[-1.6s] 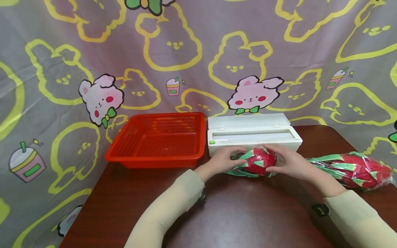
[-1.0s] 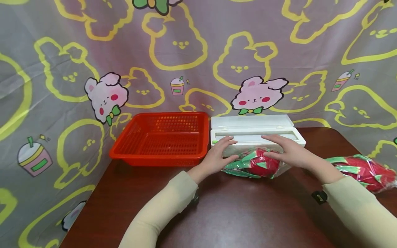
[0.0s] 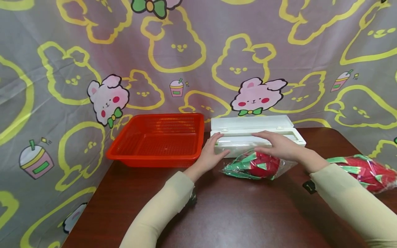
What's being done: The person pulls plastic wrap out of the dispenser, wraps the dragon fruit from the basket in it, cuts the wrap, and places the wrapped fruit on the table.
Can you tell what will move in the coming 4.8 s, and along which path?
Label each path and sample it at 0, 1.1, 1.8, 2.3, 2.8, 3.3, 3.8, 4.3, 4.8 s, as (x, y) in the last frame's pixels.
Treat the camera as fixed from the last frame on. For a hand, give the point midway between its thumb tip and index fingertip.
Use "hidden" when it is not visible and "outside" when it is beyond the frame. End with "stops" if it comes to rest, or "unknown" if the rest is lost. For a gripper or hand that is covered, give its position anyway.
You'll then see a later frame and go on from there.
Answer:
green slide cutter: (215, 143) (215, 143) (215, 143) (216, 142) (215, 141) (216, 142) (221, 142) (224, 141) (230, 142)
left hand: (227, 143) (220, 140) (218, 141) stops
right hand: (254, 143) (239, 133) (225, 137) (219, 139) (217, 141) (218, 143) (223, 142) (226, 143) (232, 143)

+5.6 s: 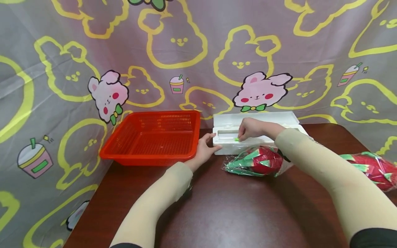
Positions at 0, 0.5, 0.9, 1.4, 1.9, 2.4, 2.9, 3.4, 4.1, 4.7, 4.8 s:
green slide cutter: (237, 139) (253, 139) (259, 139) (258, 138) (261, 138) (284, 138) (291, 138) (306, 138) stops
left hand: (219, 140) (219, 140) (219, 140) (220, 140) (220, 140) (220, 141) (219, 140) (219, 141) (220, 140) (228, 146) (228, 148)
right hand: (241, 141) (256, 140) (262, 141) (257, 140) (260, 140) (283, 140) (290, 140) (306, 139) (298, 140) (297, 143) (296, 143)

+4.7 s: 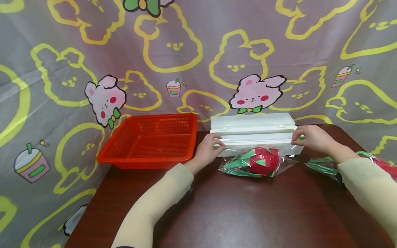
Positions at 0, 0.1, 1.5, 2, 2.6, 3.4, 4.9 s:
left hand: (225, 148) (224, 149) (249, 149) (247, 144) (229, 163) (230, 164) (247, 162)
right hand: (293, 144) (292, 144) (270, 147) (276, 145) (285, 154) (278, 153) (276, 158)

